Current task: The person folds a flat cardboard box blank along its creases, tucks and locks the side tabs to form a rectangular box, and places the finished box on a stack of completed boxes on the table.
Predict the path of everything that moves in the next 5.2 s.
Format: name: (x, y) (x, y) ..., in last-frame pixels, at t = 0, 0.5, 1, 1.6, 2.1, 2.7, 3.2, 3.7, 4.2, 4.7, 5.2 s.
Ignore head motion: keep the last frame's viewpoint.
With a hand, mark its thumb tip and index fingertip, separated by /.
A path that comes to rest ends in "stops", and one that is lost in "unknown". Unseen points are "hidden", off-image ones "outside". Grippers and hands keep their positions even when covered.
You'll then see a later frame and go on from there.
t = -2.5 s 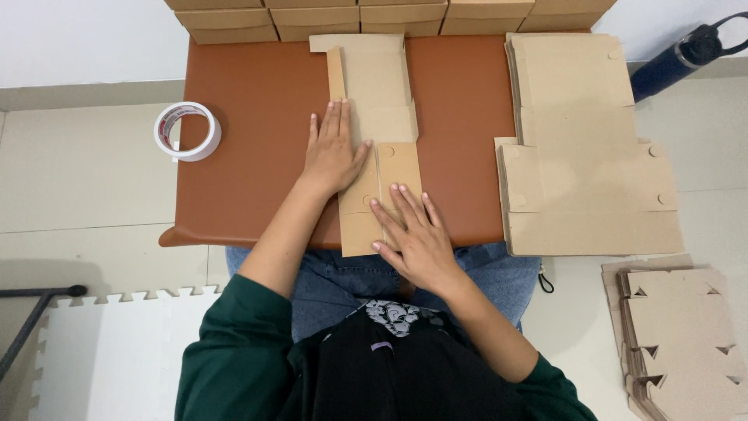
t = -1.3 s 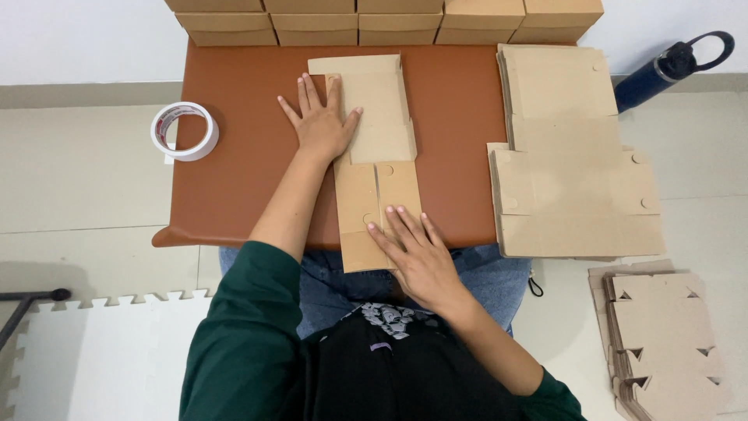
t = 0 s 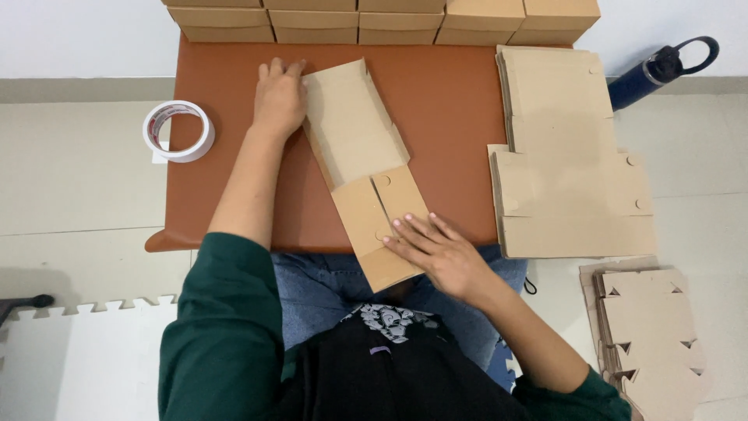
brown cardboard box blank: (367, 173) (328, 173) (328, 174) (330, 170) (321, 171) (319, 169) (320, 171) (328, 168) (369, 137) (355, 150) (347, 146)
left hand: (300, 79)/(301, 60) (204, 161)/(191, 149) (390, 228)/(391, 189) (396, 230)/(391, 236) (404, 225)/(397, 237) (410, 223)/(403, 229) (411, 224)/(414, 212) (399, 237)/(397, 246) (298, 199)/(313, 196) (375, 244)/(373, 246) (343, 235)/(342, 237)
right hand: (417, 259)/(386, 239) (463, 184)/(449, 143) (440, 236)/(452, 214) (436, 205)/(430, 201) (416, 209)/(413, 212) (412, 203)/(414, 214) (420, 215)/(415, 216) (415, 178)/(413, 180) (449, 193)/(430, 192) (411, 218)/(398, 213) (400, 225)/(393, 218)

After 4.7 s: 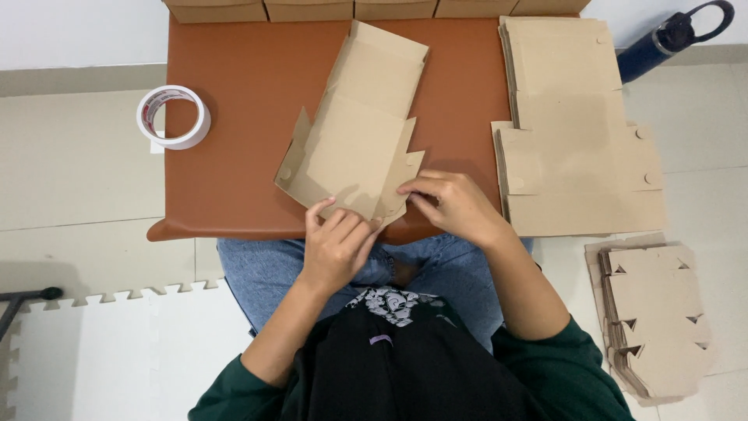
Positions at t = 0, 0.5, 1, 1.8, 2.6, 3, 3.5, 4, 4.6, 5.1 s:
brown cardboard box blank: (354, 129) (346, 125) (360, 130) (370, 137) (366, 133) (368, 129) (367, 129) (371, 130) (367, 126) (366, 123)
left hand: (377, 225)/(375, 227) (345, 217)/(343, 218) (358, 213)/(352, 195) (334, 210)/(333, 213) (334, 224)/(327, 210) (330, 216)/(320, 210) (374, 198)/(366, 181) (370, 190)/(372, 195) (366, 194)/(364, 202) (362, 193)/(361, 202)
right hand: (412, 197)/(400, 193) (402, 205)/(395, 198) (371, 209)/(371, 213) (345, 220)/(352, 228) (351, 187)/(339, 181) (336, 199)/(323, 203) (422, 176)/(413, 164) (402, 168)/(411, 163) (375, 174)/(378, 177) (364, 177)/(372, 180)

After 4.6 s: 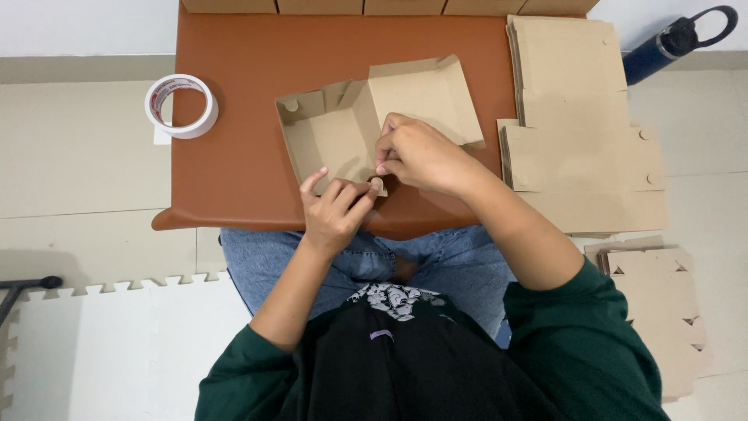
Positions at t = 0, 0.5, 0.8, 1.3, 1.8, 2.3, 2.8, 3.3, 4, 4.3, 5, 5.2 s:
left hand: (373, 186)/(372, 194) (370, 185)/(369, 194) (369, 185)/(366, 194) (373, 182)/(369, 189) (368, 183)/(366, 163) (369, 178)/(364, 160) (322, 191)/(340, 190) (389, 212)/(403, 200) (376, 168)/(371, 170) (389, 177)/(376, 177) (389, 180)/(391, 179) (389, 181)/(396, 162)
right hand: (383, 167)/(386, 170) (371, 170)/(380, 173) (372, 174)/(375, 174) (378, 164)/(373, 175) (378, 167)/(365, 175) (387, 171)/(375, 166) (422, 120)/(418, 125) (392, 186)/(393, 189) (382, 195)/(384, 200) (391, 195)/(395, 203) (394, 187)/(397, 197) (398, 181)/(403, 192)

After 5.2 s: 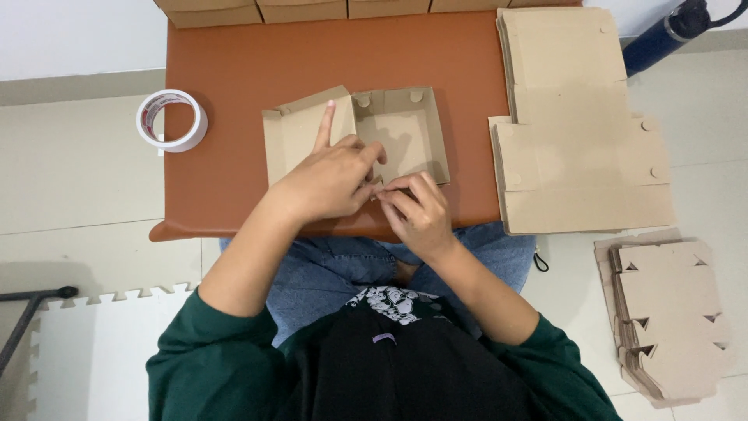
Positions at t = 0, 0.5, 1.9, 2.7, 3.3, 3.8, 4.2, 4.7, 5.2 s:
brown cardboard box blank: (356, 138) (347, 141) (367, 134) (368, 134) (376, 132) (373, 129) (375, 122) (372, 131) (362, 159)
left hand: (373, 187)/(380, 168) (372, 200)/(368, 182) (320, 225)/(313, 213) (337, 208)/(335, 204) (336, 202)/(336, 201) (342, 206)/(337, 208) (363, 222)/(341, 210) (353, 206)/(348, 208) (314, 225)/(320, 222)
right hand: (381, 187)/(386, 198) (374, 176)/(369, 182) (417, 158)/(409, 159) (352, 215)/(352, 220) (347, 206)/(353, 217) (355, 190)/(345, 188) (357, 192)/(345, 193) (362, 203)/(360, 202) (437, 192)/(432, 202)

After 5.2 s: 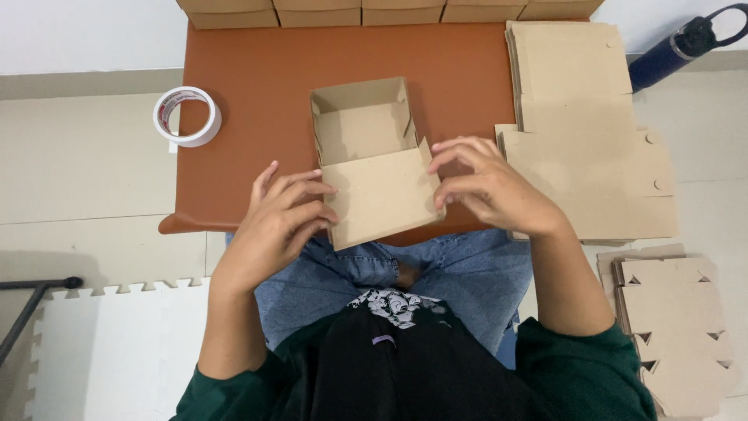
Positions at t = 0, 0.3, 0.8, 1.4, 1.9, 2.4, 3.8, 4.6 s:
brown cardboard box blank: (374, 161) (389, 134) (397, 126) (400, 133) (397, 133) (384, 134) (389, 124) (369, 142)
left hand: (324, 223)/(330, 221) (389, 200)/(385, 201) (422, 196)/(419, 196) (433, 211)/(427, 218) (436, 205)/(428, 212) (437, 206)/(439, 200) (368, 72)/(365, 84) (312, 121)/(318, 100)
right hand: (445, 197)/(440, 206) (486, 137)/(459, 139) (437, 199)/(439, 194) (444, 199)/(443, 196) (444, 196)/(441, 200) (445, 204)/(436, 186) (469, 90)/(475, 55) (435, 127)/(427, 97)

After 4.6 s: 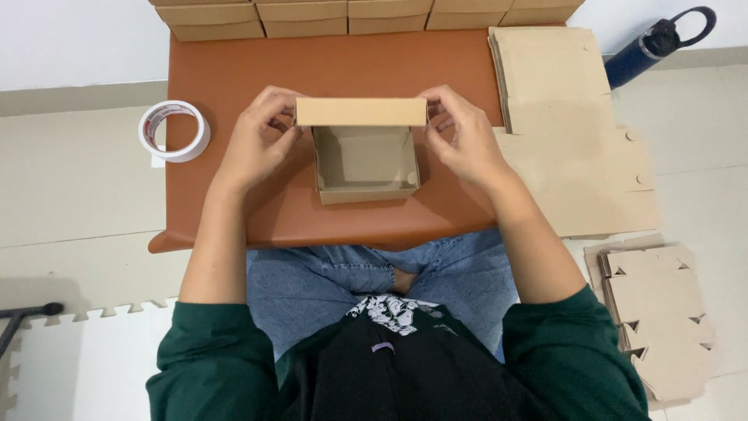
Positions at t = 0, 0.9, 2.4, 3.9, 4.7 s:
brown cardboard box blank: (363, 147) (355, 153) (468, 79) outside outside
left hand: (305, 127)/(310, 107) (316, 195)/(316, 162) (409, 122)/(406, 89) outside (401, 183)/(398, 145)
right hand: (428, 129)/(420, 100) (411, 189)/(396, 161) (502, 123)/(501, 102) outside (403, 196)/(407, 159)

